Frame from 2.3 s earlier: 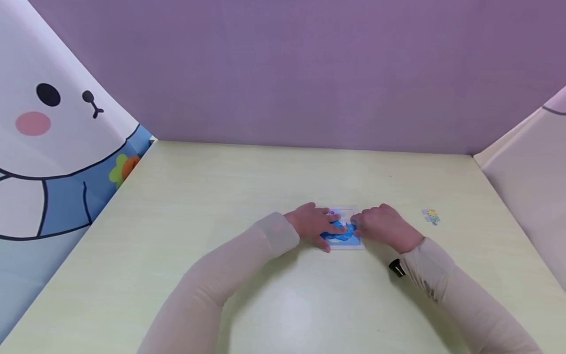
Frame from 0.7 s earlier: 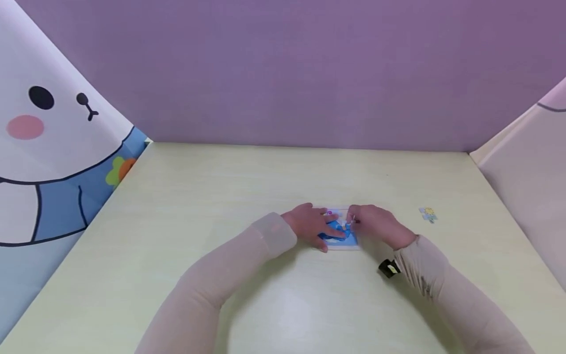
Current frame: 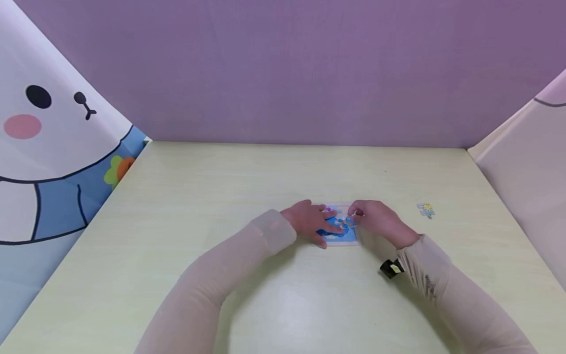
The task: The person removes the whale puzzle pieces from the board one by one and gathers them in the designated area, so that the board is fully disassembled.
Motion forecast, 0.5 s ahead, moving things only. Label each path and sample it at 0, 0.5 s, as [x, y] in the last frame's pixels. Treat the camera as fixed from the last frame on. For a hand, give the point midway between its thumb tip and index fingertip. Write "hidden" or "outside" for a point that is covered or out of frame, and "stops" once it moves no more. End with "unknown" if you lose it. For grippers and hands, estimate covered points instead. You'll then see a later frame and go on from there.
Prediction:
blue whale-tail puzzle piece: [350, 222] [368, 223]
right hand: [350, 218] [371, 217]

